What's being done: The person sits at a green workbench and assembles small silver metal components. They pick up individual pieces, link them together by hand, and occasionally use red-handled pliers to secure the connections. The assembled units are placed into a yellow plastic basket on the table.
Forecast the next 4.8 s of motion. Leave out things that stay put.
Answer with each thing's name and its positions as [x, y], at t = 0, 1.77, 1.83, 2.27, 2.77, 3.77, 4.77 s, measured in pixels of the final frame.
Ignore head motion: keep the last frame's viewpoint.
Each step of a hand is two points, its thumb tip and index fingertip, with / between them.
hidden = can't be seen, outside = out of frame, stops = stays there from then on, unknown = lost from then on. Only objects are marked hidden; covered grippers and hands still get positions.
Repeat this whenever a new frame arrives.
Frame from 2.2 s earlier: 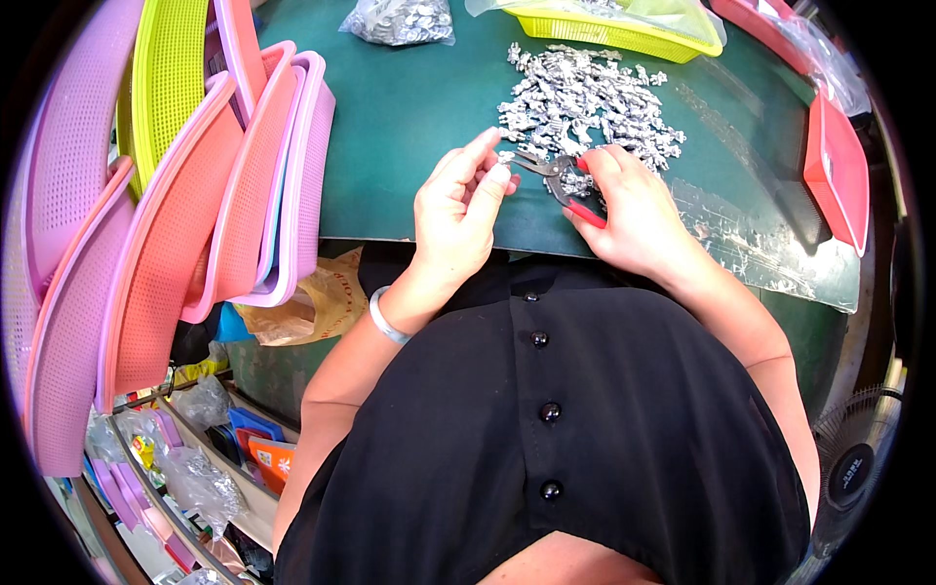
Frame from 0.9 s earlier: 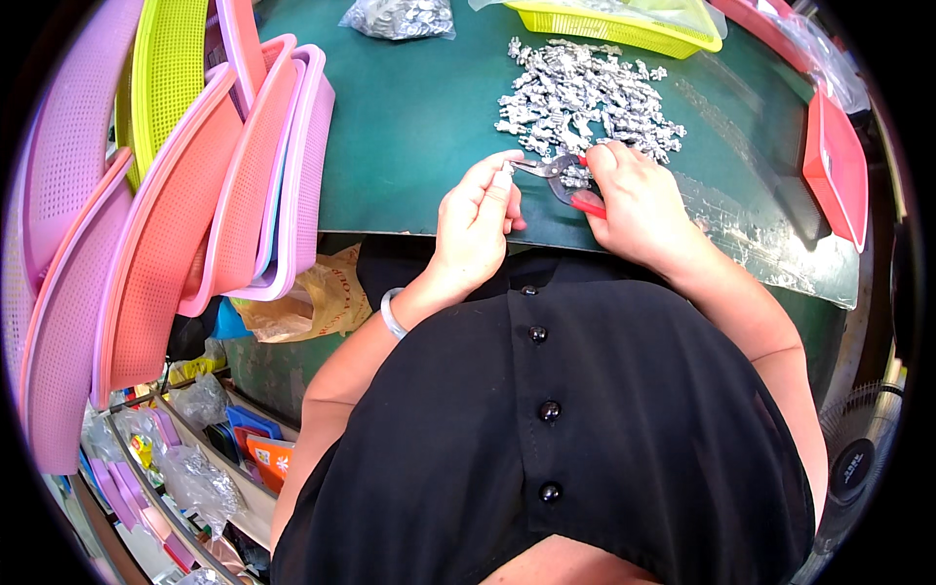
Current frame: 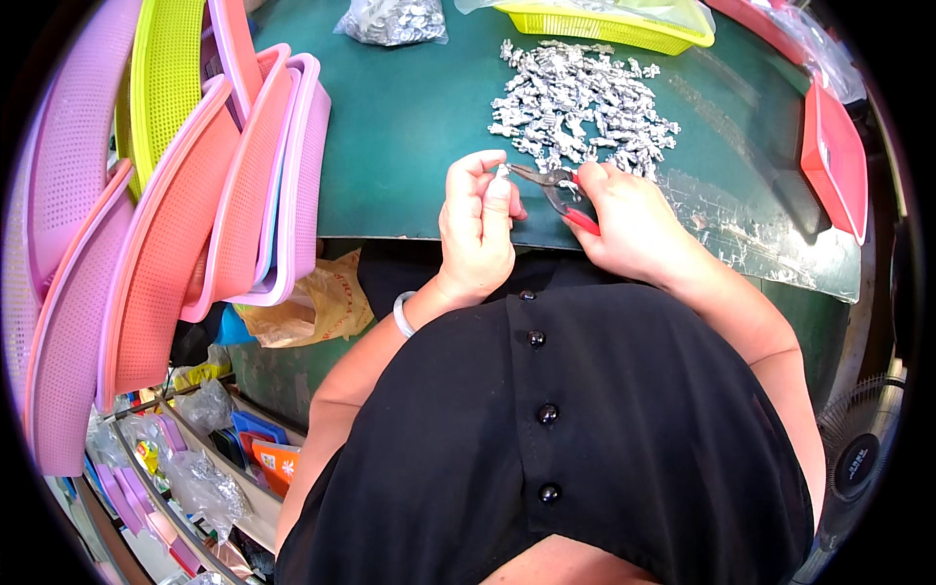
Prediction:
red-handled pliers: [563, 192] [553, 160] [552, 159] [548, 168] stops
small silver metal piece: [503, 170] [476, 134] [477, 135] [483, 141] [480, 145] [474, 144] [475, 139]
left hand: [501, 182]/[505, 163] [467, 139]/[480, 127] [469, 142]/[484, 130] [475, 150]/[483, 138] [476, 157]/[482, 144] [467, 155]/[477, 138] [468, 150]/[477, 133]
right hand: [581, 216]/[593, 191] [559, 193]/[568, 140] [557, 195]/[568, 144] [550, 198]/[565, 169] [559, 201]/[565, 180] [558, 186]/[560, 160] [555, 189]/[559, 176]

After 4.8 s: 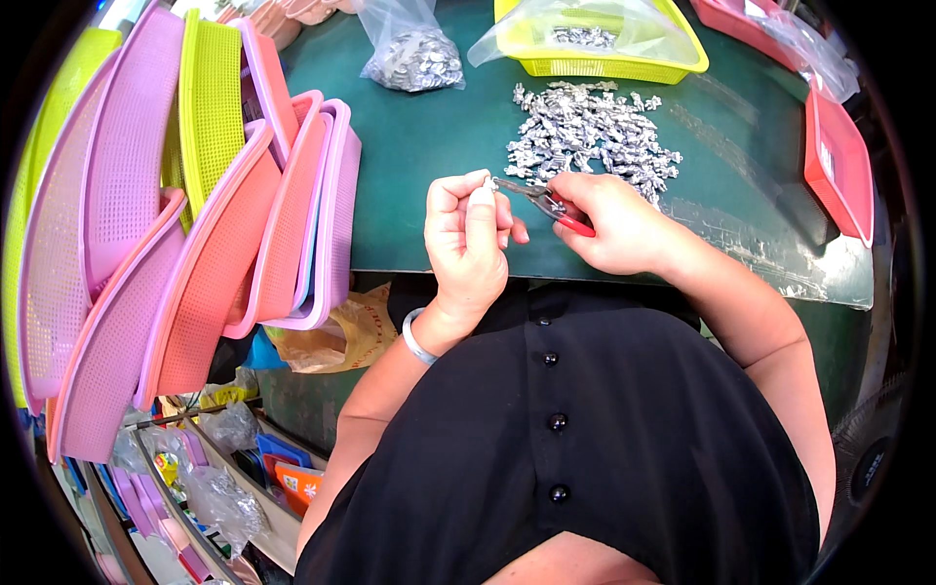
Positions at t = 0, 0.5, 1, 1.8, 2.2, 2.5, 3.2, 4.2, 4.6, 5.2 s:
red-handled pliers: [556, 206] [560, 211] [558, 210] [581, 199] [585, 205] [584, 208] [583, 212] stops
small silver metal piece: [490, 183] [493, 184] [493, 187] [517, 188] [523, 191] [521, 195] [522, 195] stops
left hand: [484, 193]/[491, 178] [487, 196]/[495, 181] [485, 195]/[494, 179] [509, 192]/[517, 190] [519, 198]/[534, 187] [525, 199]/[535, 195] [529, 197]/[523, 204] [522, 211]/[534, 209] stops
right hand: [564, 225]/[568, 213] [576, 233]/[572, 221] [576, 237]/[563, 226] [593, 226]/[582, 181] [594, 226]/[587, 196] [592, 231]/[591, 209] [591, 238]/[593, 216] [596, 241]/[592, 204] [587, 234]/[582, 202] [588, 237]/[590, 212]

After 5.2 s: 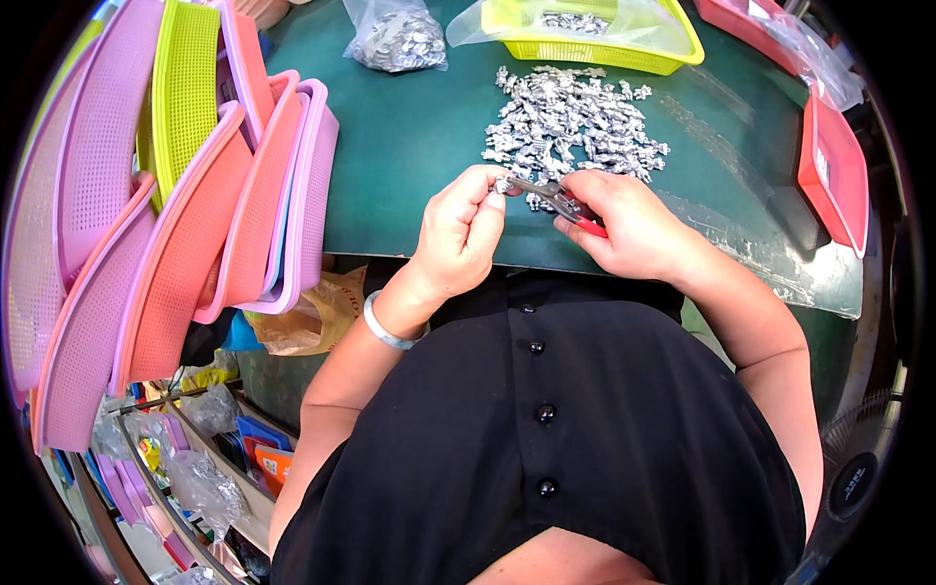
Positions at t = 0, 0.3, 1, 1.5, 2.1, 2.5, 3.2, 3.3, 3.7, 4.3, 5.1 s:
red-handled pliers: [567, 205] [566, 202] [557, 188] [567, 169] [560, 180] [563, 182] [556, 184] [556, 184] [569, 150] [585, 149] [556, 154]
small silver metal piece: [502, 186] [505, 187] [498, 181] [488, 169] [492, 166] [497, 170] [501, 180] [501, 180] [470, 148] [467, 143] [484, 151]
left hand: [495, 193]/[514, 188] [494, 193]/[513, 190] [495, 189]/[511, 192] [484, 178]/[508, 175] [489, 175]/[511, 170] [490, 178]/[510, 177] [497, 188]/[515, 187] [498, 189]/[516, 188] [471, 160]/[495, 148] [469, 151]/[485, 127] [479, 163]/[497, 143]
right hand: [565, 225]/[569, 200] [566, 225]/[571, 204] [575, 205]/[574, 181] [566, 195]/[565, 173] [567, 198]/[579, 188] [573, 198]/[579, 187] [578, 198]/[574, 170] [576, 198]/[574, 170] [575, 176]/[572, 152] [591, 173]/[578, 131] [562, 173]/[549, 144]

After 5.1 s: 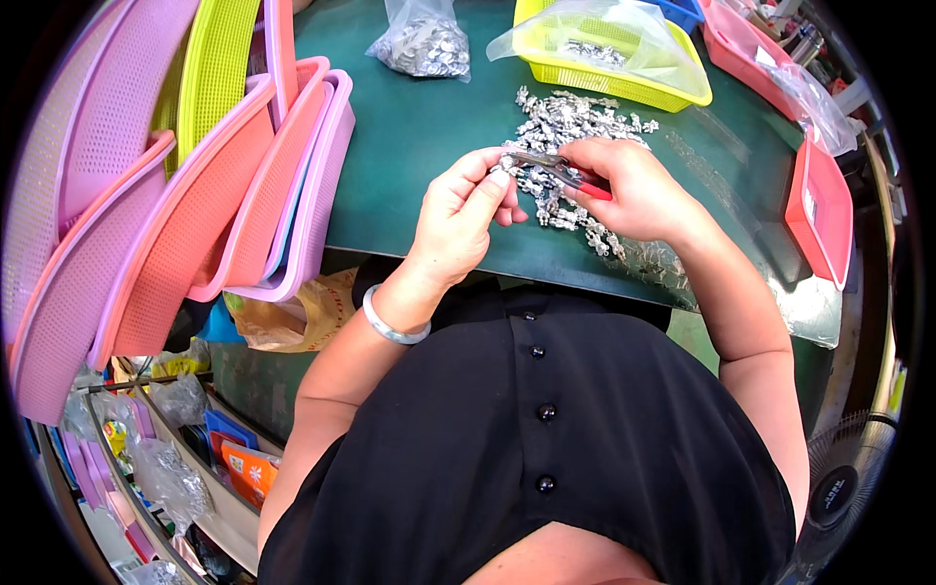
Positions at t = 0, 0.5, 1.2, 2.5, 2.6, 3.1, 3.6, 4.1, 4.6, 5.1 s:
red-handled pliers: [572, 174] [561, 182] [565, 188] [634, 207] [651, 212] [727, 221] [750, 207] [734, 196] stops
small silver metal piece: [507, 162] [504, 173] [509, 185] [562, 190] [574, 196] [621, 206] [576, 203] [551, 201] [583, 188] [569, 193]
small silver metal piece: hidden hidden hidden hidden hidden hidden [656, 179] [657, 177] [621, 175] [592, 171]
left hand: [503, 173]/[521, 156] [513, 176]/[519, 176] [517, 189]/[521, 182] [570, 196]/[574, 193] [581, 201]/[584, 198] [629, 212]/[629, 218] [585, 178]/[598, 185] [556, 176]/[572, 184] [601, 164]/[609, 173] [577, 166]/[588, 168]
right hand: [576, 192]/[566, 164] [582, 197]/[577, 173] [585, 204]/[575, 175] [621, 229]/[618, 203] [630, 232]/[628, 206] [678, 248]/[680, 207] [705, 215]/[716, 179] [668, 184]/[667, 173] [634, 176]/[632, 176] [634, 176]/[624, 170]

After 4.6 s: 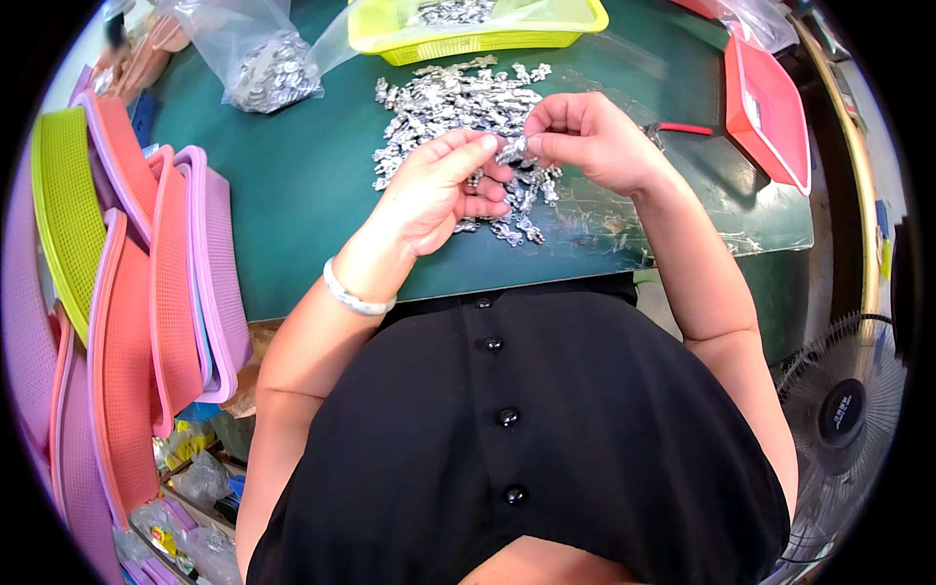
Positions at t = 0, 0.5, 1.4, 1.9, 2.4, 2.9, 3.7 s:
red-handled pliers: [661, 139] [661, 139] [663, 159] [679, 133] [531, 173] [521, 175] [512, 178]
small silver metal piece: [513, 149] [477, 157] [469, 153] [458, 158] stops
left hand: [487, 144]/[500, 149] [459, 156]/[473, 152] [455, 161]/[469, 148] [460, 166]/[475, 152] [456, 165]/[464, 149] [458, 164]/[467, 153] [460, 166]/[476, 154]
right hand: [531, 144]/[530, 143] [532, 142]/[519, 137] [659, 186]/[668, 125] [677, 157]/[677, 123] [547, 189]/[530, 148] [531, 191]/[526, 165] [529, 187]/[523, 168]

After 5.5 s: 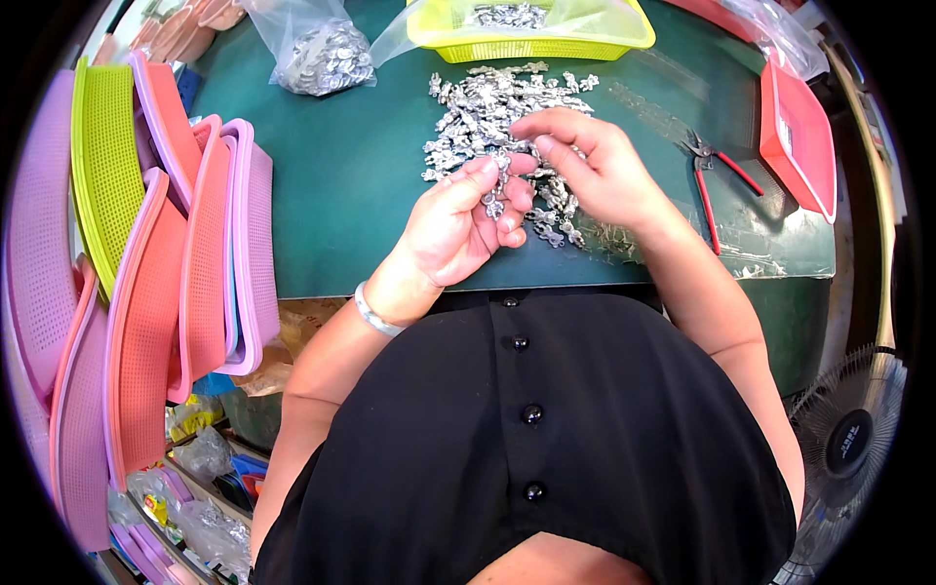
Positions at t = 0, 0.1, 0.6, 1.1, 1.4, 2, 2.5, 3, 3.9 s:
small silver metal piece: [493, 206] [489, 207] [471, 208] [475, 209] [474, 208] [490, 210] stops
small silver metal piece: [500, 170] [495, 170] [481, 183] [484, 190] [485, 192] [492, 198] [498, 204] [499, 203] [504, 193]
left hand: [489, 162]/[524, 166] [482, 162]/[521, 160] [470, 181]/[498, 165] [477, 171]/[505, 162] [473, 168]/[503, 164] [504, 176]/[507, 170] [496, 173]/[510, 168] [490, 170]/[513, 174] [479, 161]/[515, 175]
right hand: [542, 146]/[524, 135] [573, 137]/[559, 120] [593, 154]/[579, 129] [568, 151]/[567, 141] [569, 141]/[567, 139] [543, 167]/[530, 140] [536, 170]/[517, 141] [534, 165]/[520, 155] [540, 161]/[516, 148]

